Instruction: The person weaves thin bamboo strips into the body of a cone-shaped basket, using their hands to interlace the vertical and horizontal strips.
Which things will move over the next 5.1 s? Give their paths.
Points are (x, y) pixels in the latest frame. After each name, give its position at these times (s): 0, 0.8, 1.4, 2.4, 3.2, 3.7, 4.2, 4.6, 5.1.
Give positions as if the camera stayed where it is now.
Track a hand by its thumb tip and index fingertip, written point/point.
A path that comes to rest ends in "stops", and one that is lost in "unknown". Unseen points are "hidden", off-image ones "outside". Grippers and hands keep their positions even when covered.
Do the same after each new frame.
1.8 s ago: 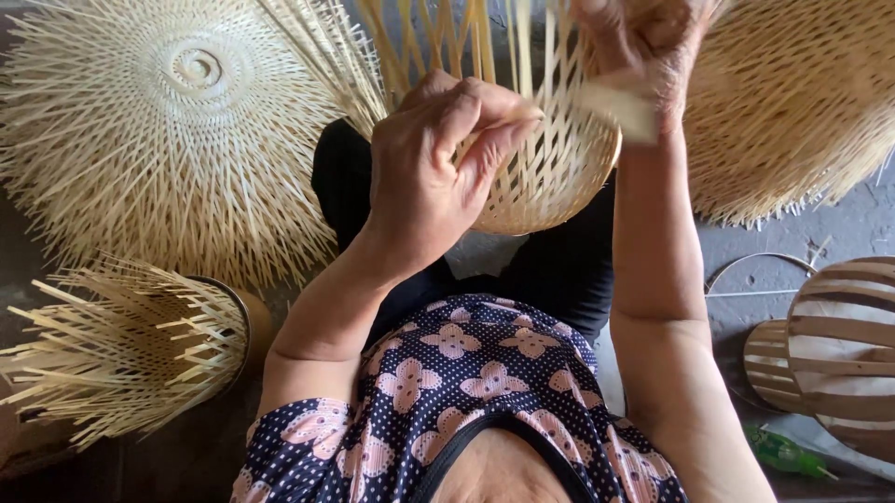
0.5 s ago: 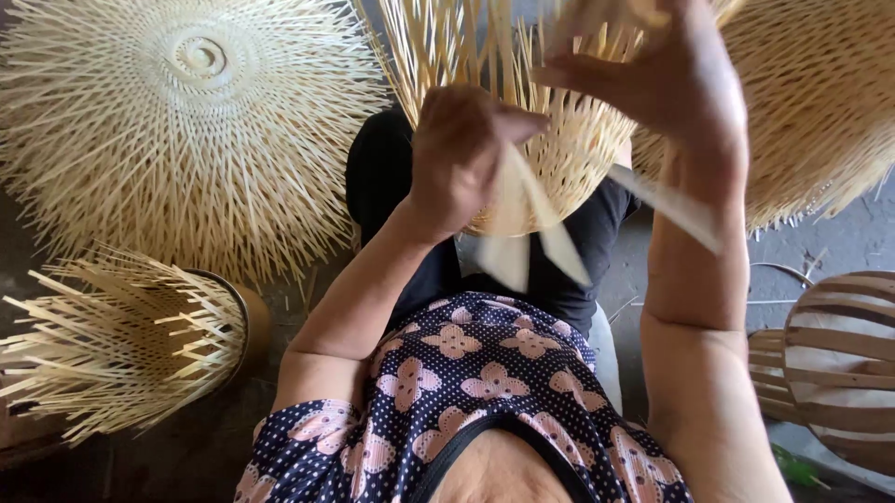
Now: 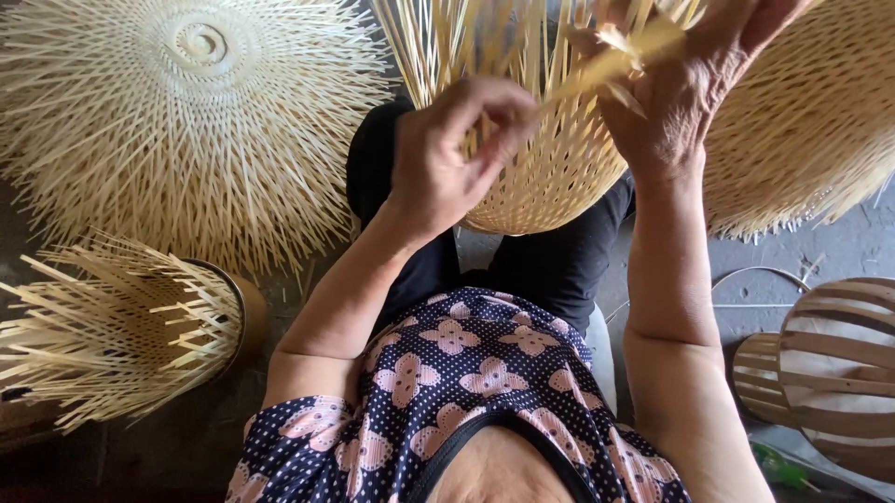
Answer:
left hand: (531, 117)/(523, 98) (502, 108)/(491, 55) (524, 102)/(502, 62) (552, 123)/(547, 126) (559, 122)/(537, 108) (547, 133)/(536, 124) (544, 125)/(532, 134) (543, 120)/(533, 129) (549, 112)/(533, 105)
right hand: (598, 36)/(620, 21) (635, 17)/(623, 32) outside/(642, 18) (587, 83)/(623, 62) (568, 120)/(600, 87) (601, 34)/(635, 6) (576, 64)/(612, 8) (568, 88)/(604, 32) (579, 93)/(614, 61)

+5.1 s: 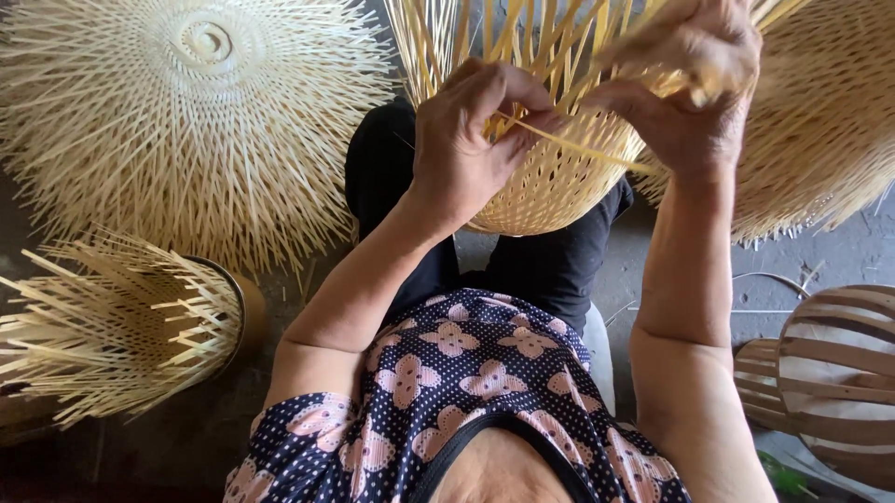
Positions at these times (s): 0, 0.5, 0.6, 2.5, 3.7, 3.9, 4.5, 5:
left hand: (555, 113)/(539, 107) (499, 71)/(497, 49) (504, 82)/(499, 68) (545, 125)/(541, 120) (545, 127)/(542, 121) (549, 128)/(543, 124) (546, 133)/(548, 130) (547, 132)/(526, 121)
right hand: (584, 95)/(619, 64) (647, 27)/(670, 26) (674, 24)/(696, 23) unknown

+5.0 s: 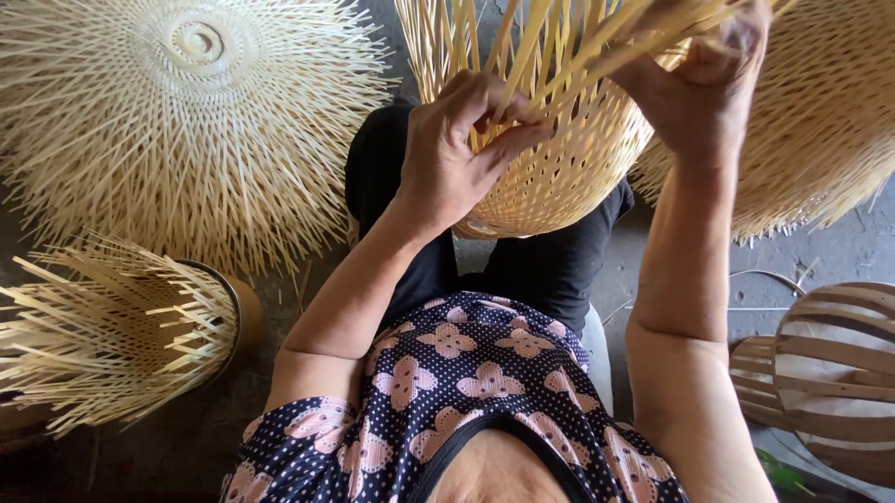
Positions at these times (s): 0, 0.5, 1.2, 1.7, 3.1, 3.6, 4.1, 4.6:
partly woven cone-shaped bamboo basket: (543, 119) (533, 120) (548, 119) (542, 117) (538, 117) (542, 112) (551, 102) (516, 115)
left hand: (546, 132)/(525, 121) (548, 137)/(535, 141) (535, 115)/(520, 104) (546, 147)/(532, 153) (553, 131)/(523, 124) (556, 122)/(547, 114) (514, 76)/(508, 36) (495, 113)/(464, 72)
right hand: (602, 65)/(640, 20) outside (592, 44)/outside (557, 79)/(621, 44) (602, 74)/(623, 35) (658, 21)/(669, 21) outside outside

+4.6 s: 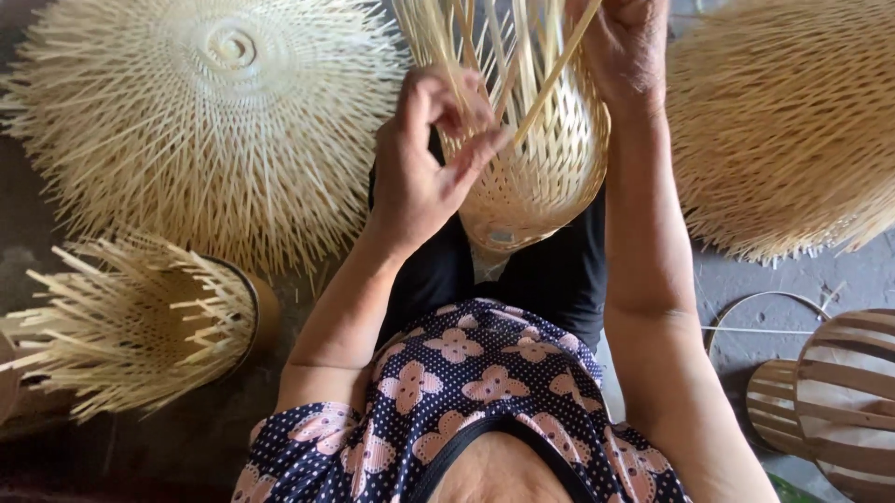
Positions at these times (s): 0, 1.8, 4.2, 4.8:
partly woven cone-shaped bamboo basket: (524, 126) (531, 127) (539, 123) (542, 123)
left hand: (503, 123)/(475, 84) (545, 133)/(536, 135) (555, 148)/(555, 135) (558, 131)/(535, 115)
right hand: outside (575, 62)/(597, 24) (555, 76)/(582, 19) (606, 72)/(630, 29)

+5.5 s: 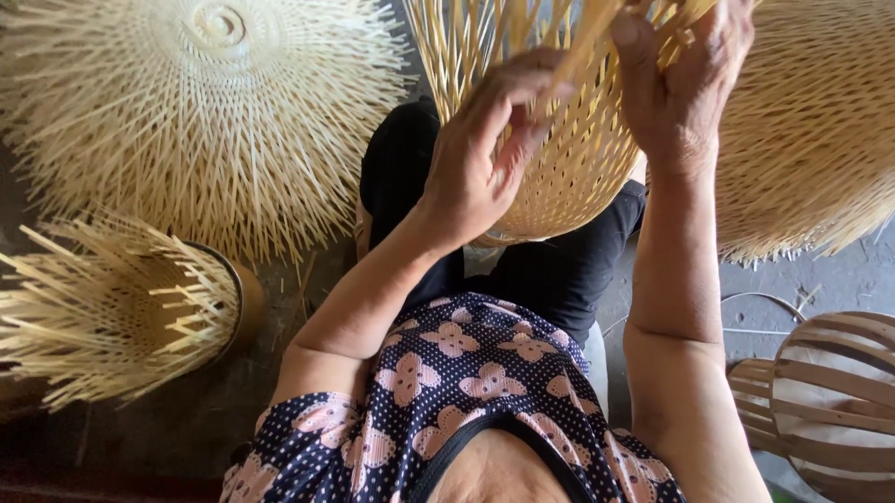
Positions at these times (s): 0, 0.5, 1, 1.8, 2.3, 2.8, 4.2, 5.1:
partly woven cone-shaped bamboo basket: (545, 119) (548, 118) (539, 119) (526, 126) (525, 128) (547, 124) (537, 129) (532, 132)
left hand: (547, 116)/(554, 82) (504, 85)/(490, 37) (499, 95)/(486, 63) (496, 118)/(483, 66) (521, 134)/(508, 73) (550, 143)/(537, 118) (536, 134)/(508, 123) (533, 115)/(524, 103)
right hand: (618, 26)/outside (682, 8)/outside outside outside unknown

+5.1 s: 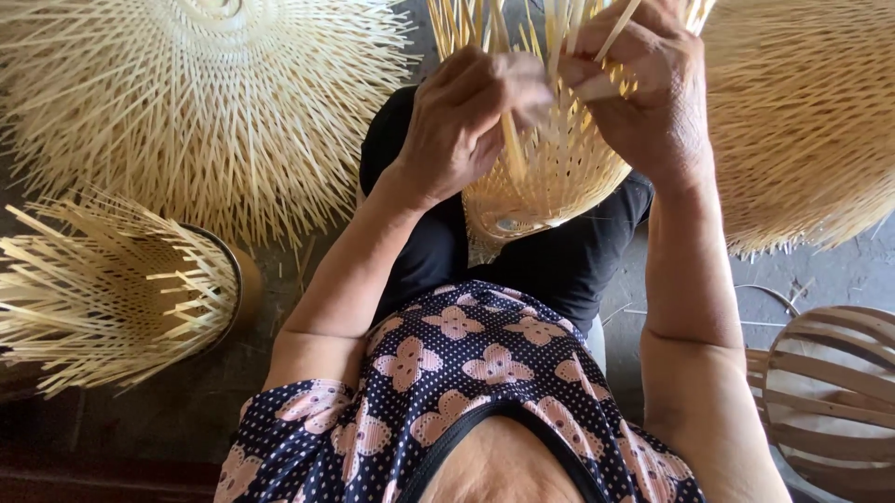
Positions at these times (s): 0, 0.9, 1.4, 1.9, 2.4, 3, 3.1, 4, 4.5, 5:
partly woven cone-shaped bamboo basket: (545, 123) (543, 116) (538, 109) (531, 110) (529, 109) (532, 112) (532, 112) (572, 119) (561, 117) (562, 120)
left hand: (546, 105)/(539, 93) (544, 88)/(526, 73) (527, 96)/(532, 92) (520, 84)/(506, 81) (510, 67)/(505, 59) (482, 64)/(468, 59) (485, 59)/(476, 67) (562, 92)/(551, 39) (552, 99)/(552, 58) (564, 109)/(558, 59)
right hand: (568, 69)/(573, 58) (550, 84)/(561, 58) (534, 70)/outside (551, 55)/(552, 37) (525, 59)/(534, 49) (552, 49)/(561, 36) (563, 60)/(576, 30) (644, 69)/(662, 55) (608, 62)/(642, 43) (620, 52)/(650, 32)

